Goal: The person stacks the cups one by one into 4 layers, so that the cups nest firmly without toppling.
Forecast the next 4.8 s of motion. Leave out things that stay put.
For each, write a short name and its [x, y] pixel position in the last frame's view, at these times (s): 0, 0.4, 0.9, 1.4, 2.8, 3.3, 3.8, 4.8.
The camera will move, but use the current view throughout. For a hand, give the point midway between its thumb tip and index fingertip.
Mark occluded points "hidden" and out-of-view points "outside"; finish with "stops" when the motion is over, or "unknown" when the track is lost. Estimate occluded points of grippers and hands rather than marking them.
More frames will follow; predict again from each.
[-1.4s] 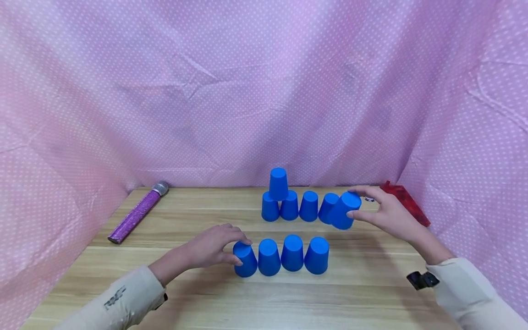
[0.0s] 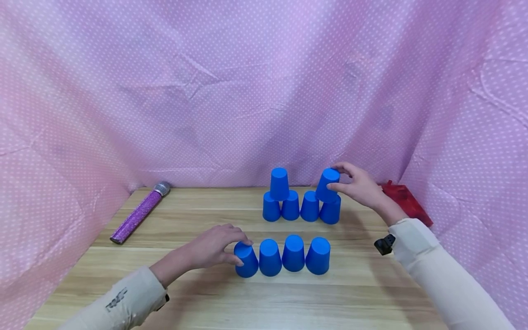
blue plastic cup: [246, 259] [246, 259] [246, 259] [246, 259] [246, 259] [246, 259] [244, 258] [281, 177]
left hand: [245, 257] [245, 257] [245, 257] [245, 257] [244, 257] [245, 257] [244, 251] [281, 168]

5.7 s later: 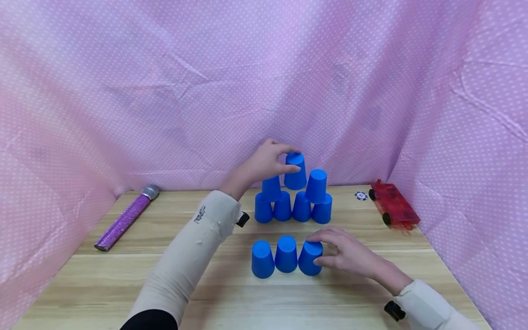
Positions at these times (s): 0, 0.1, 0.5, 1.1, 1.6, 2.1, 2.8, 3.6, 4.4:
blue plastic cup: [295, 171] [295, 172] [295, 176] [294, 181] stops

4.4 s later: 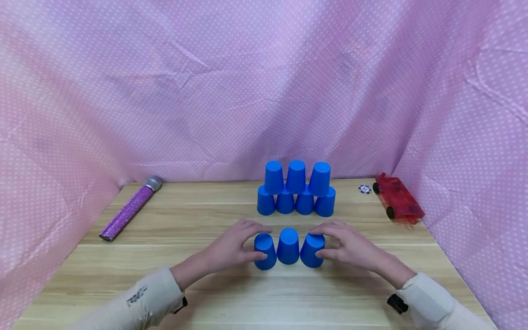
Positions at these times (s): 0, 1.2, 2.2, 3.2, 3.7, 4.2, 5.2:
blue plastic cup: [313, 250] [313, 250] [329, 174] [314, 150] [312, 152] stops
right hand: [311, 245] [312, 246] [331, 165] [314, 139] [312, 140] stops

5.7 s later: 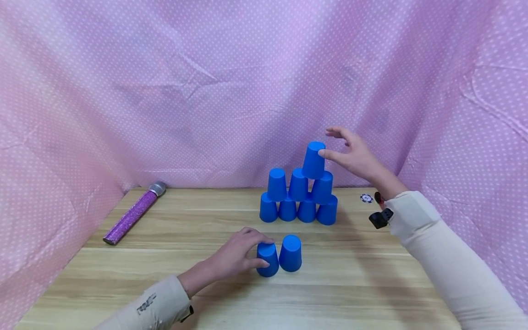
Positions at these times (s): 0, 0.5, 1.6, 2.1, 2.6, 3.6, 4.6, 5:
blue plastic cup: [267, 259] [267, 259] [267, 259] [268, 258] [267, 245] [273, 186] [285, 162] [287, 158]
left hand: [270, 255] [270, 254] [271, 255] [271, 254] [268, 240] [273, 175] [284, 147] [287, 144]
right hand: [322, 140] [313, 183] [289, 247] stops

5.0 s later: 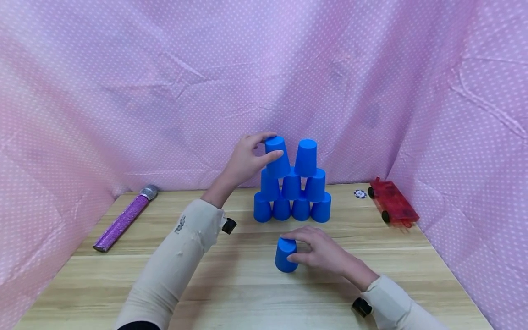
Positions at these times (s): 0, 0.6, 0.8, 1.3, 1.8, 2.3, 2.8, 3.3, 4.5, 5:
blue plastic cup: [286, 255] [286, 255] [286, 255] [286, 255] [286, 255] [286, 255] [286, 255] [286, 255] [290, 249] [298, 229]
left hand: [276, 143] [278, 142] [279, 143] [281, 144] [282, 145] [282, 145] [255, 172] [259, 203] [262, 207] [262, 207]

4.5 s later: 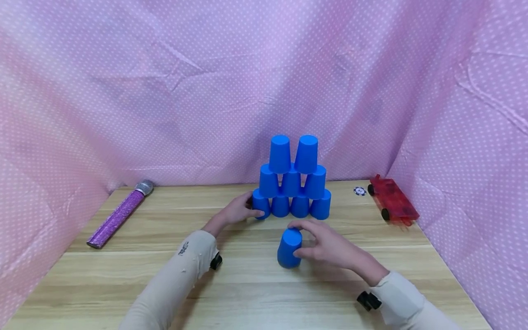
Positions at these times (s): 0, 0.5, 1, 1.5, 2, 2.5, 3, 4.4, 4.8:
blue plastic cup: [290, 248] [299, 228] [306, 205] [309, 190] [307, 183] [310, 163] [308, 142] [304, 120] [301, 120]
right hand: [290, 242] [301, 222] [311, 199] [313, 182] [311, 174] [313, 150] [311, 129] [306, 106] [300, 106]

